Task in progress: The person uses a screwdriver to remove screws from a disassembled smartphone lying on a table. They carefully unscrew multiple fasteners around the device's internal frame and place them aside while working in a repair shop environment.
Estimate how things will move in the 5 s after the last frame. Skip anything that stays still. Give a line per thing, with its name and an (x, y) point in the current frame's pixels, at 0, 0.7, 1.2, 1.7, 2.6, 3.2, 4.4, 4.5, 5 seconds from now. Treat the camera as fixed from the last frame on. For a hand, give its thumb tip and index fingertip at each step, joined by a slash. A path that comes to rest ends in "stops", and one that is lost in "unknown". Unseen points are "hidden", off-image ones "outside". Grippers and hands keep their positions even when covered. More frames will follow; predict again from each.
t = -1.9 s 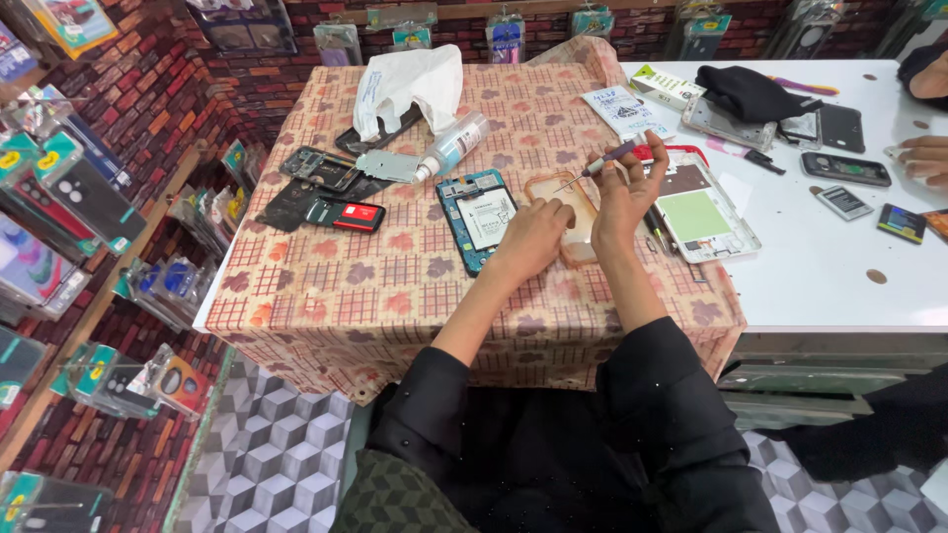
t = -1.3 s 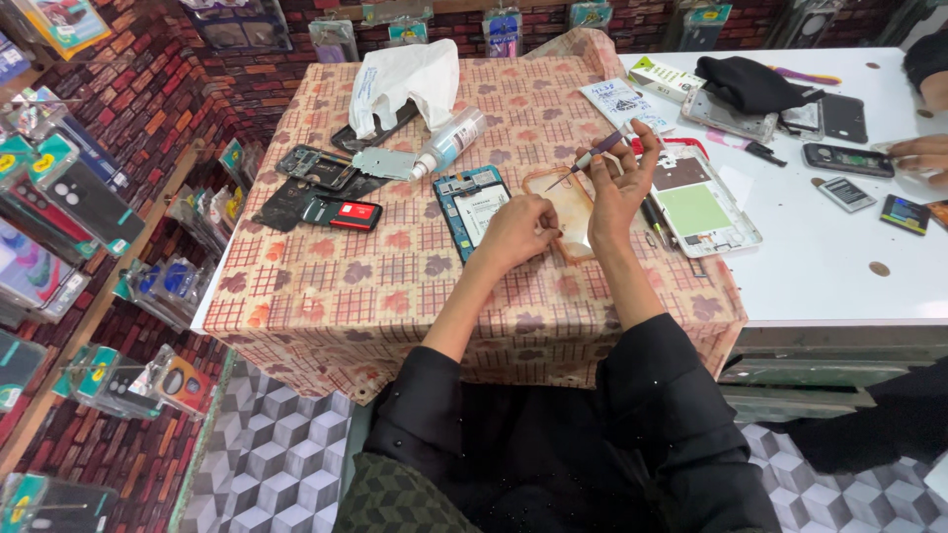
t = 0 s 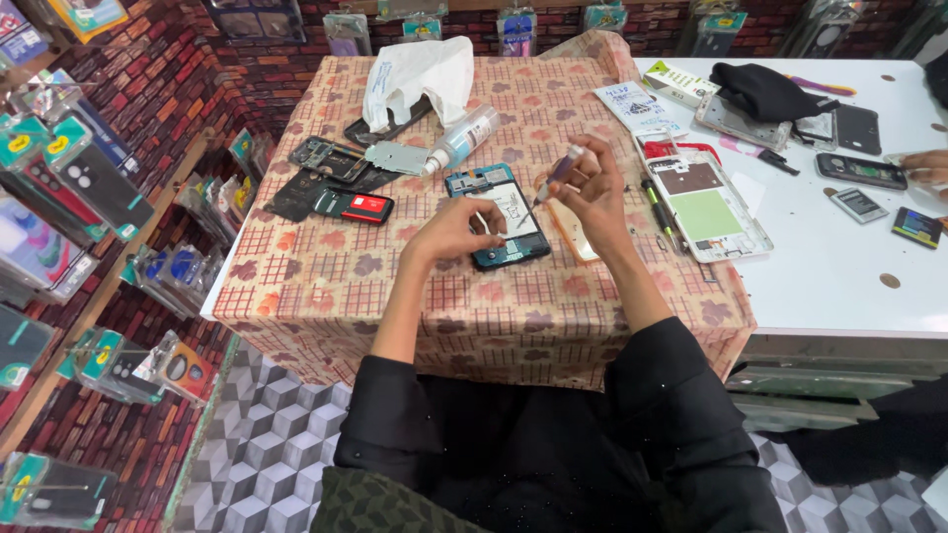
purple-handled precision screwdriver: (554, 178) (522, 206) (520, 206) (510, 219) (526, 206) (550, 183) (554, 185) (555, 183) (584, 167)
left hand: (498, 246)/(496, 233) (500, 255)/(500, 244) (501, 255)/(499, 246) (504, 253)/(503, 239) (500, 251)/(502, 243) (503, 263)/(514, 243) (500, 272)/(508, 247) (499, 268)/(507, 251) (504, 250)/(512, 237)
right hand: (549, 188)/(573, 141) (520, 221)/(521, 175) (519, 221)/(522, 174) (515, 232)/(515, 191) (525, 213)/(538, 178) (549, 187)/(571, 149) (553, 183)/(577, 147) (555, 181)/(580, 145) (592, 160)/(626, 141)

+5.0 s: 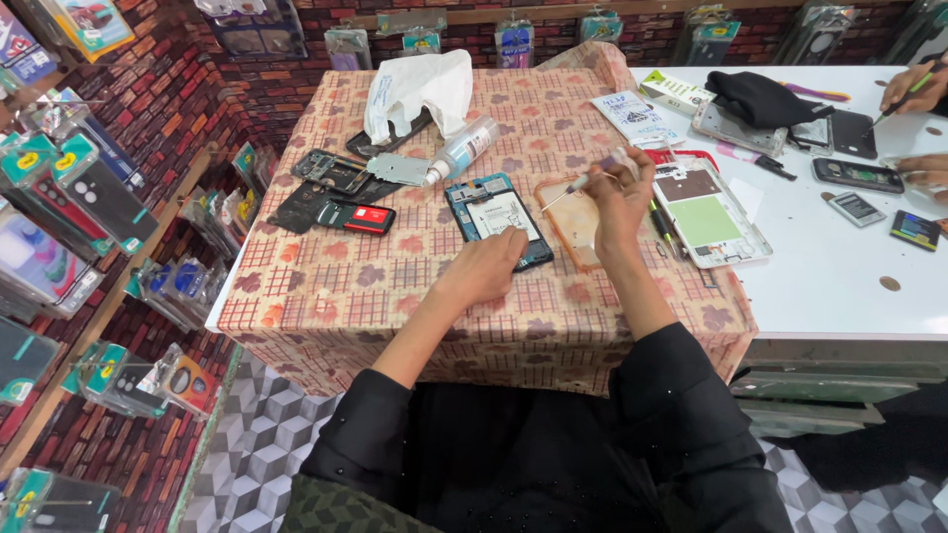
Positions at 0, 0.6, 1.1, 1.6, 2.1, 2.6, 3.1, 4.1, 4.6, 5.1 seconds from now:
purple-handled precision screwdriver: (585, 178) (617, 174) (605, 178) (546, 198) (541, 206) (538, 204) (539, 201) (530, 208) (532, 212) (538, 208)
left hand: (507, 261)/(514, 247) (567, 247)/(575, 231) (535, 242)/(494, 198) (483, 212)/(464, 190) (465, 207)/(451, 193) (484, 223)/(445, 187) (471, 218)/(445, 185) (463, 214)/(445, 180) (469, 208)/(443, 174) (456, 185)/(440, 175)
right hand: (593, 171)/(626, 152) (632, 172)/(659, 166) (618, 172)/(643, 160) (539, 201)/(548, 176) (533, 200)/(552, 177) (541, 197)/(557, 168) (541, 196)/(559, 169) (528, 205)/(539, 172) (538, 200)/(540, 170) (545, 197)/(551, 172)

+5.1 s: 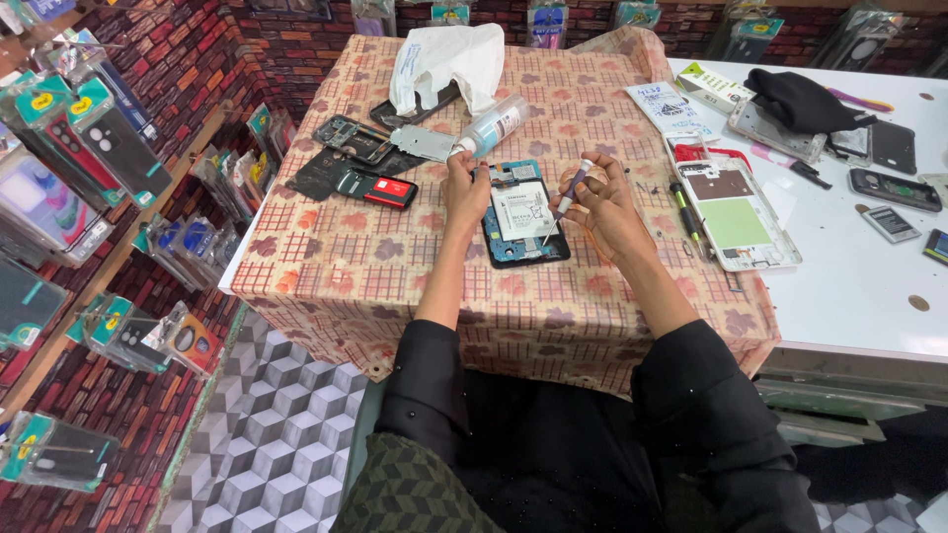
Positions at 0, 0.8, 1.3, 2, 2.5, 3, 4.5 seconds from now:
purple-handled precision screwdriver: (569, 194) (567, 184) (552, 145) (546, 150) (550, 148) (553, 144) (627, 189)
left hand: (483, 164)/(467, 152) (478, 157)/(463, 154) (483, 183)/(476, 162) (485, 196)/(484, 172) (486, 199)/(487, 175) (505, 264)/(482, 166) (515, 271)/(528, 189)
right hand: (578, 184)/(586, 158) (567, 178)/(594, 155) (546, 144)/(562, 116) (545, 149)/(560, 128) (546, 150)/(563, 122) (549, 144)/(576, 115) (624, 198)/(650, 149)

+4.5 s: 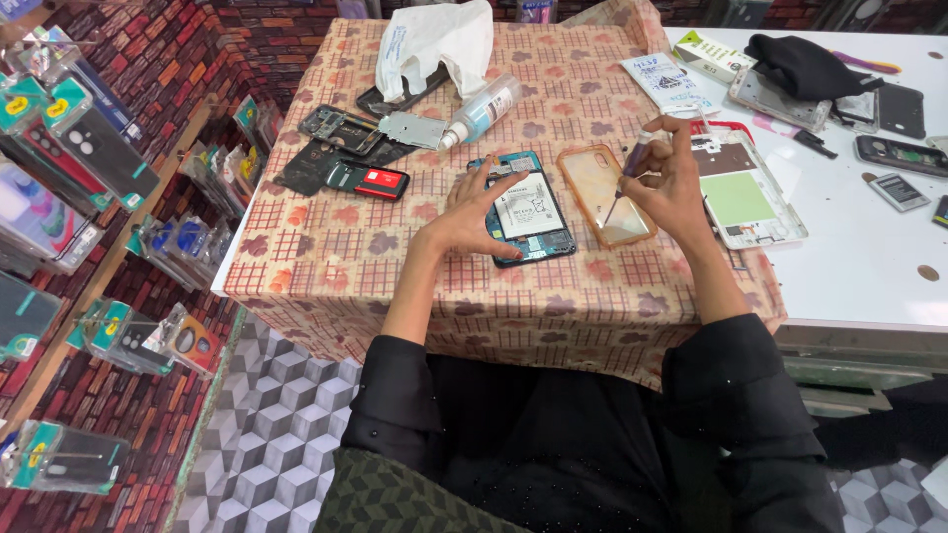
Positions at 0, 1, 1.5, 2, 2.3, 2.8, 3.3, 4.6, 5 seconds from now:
purple-handled precision screwdriver: (627, 173) (617, 174) (563, 197) (560, 197) (560, 198) (560, 197) (560, 200) (535, 210) (548, 215)
left hand: (513, 263)/(523, 177) (518, 260)/(525, 188) (517, 259)/(525, 193) stops
right hand: (624, 183)/(650, 130) (610, 184)/(648, 132) (555, 210)/(585, 159) (552, 213)/(580, 162) (552, 215)/(579, 163) (552, 213)/(581, 163) (553, 216)/(581, 165) (532, 226)/(546, 174) (543, 231)/(566, 183)

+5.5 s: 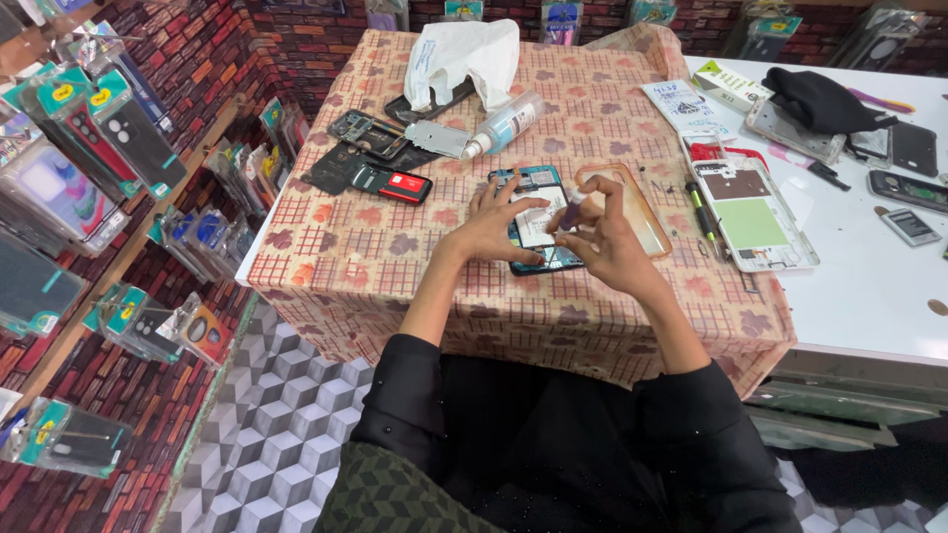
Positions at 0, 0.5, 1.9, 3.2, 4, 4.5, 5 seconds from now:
purple-handled precision screwdriver: (564, 225) (551, 231) (675, 205) (665, 213) (592, 225) stops
left hand: (537, 270)/(547, 207) (543, 267)/(546, 207) (545, 266)/(554, 226) stops
right hand: (562, 241)/(580, 197) (552, 245)/(563, 198) (662, 219)/(720, 176) (649, 224)/(706, 181) (578, 241)/(621, 193) (578, 241)/(619, 193) (575, 243)/(608, 199)

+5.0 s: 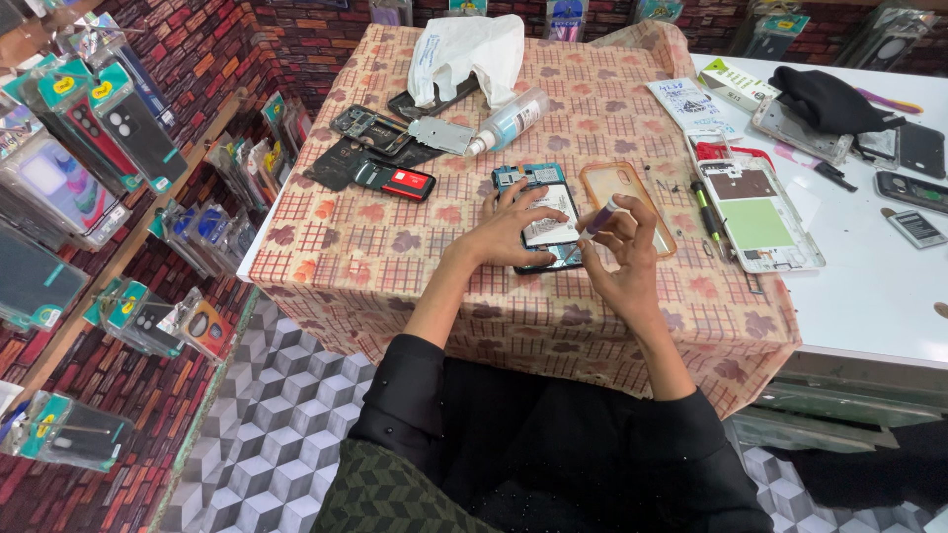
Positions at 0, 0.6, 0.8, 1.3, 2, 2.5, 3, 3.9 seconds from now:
purple-handled precision screwdriver: (594, 227) (581, 223) (579, 222) (573, 226) (577, 227) (584, 224) (583, 215) (593, 216)
right hand: (581, 242)/(616, 198) (564, 234)/(599, 190) (574, 235)/(596, 190) (563, 237)/(587, 192) (569, 238)/(595, 194) (570, 236)/(605, 192) (571, 234)/(600, 183) (572, 234)/(620, 189)

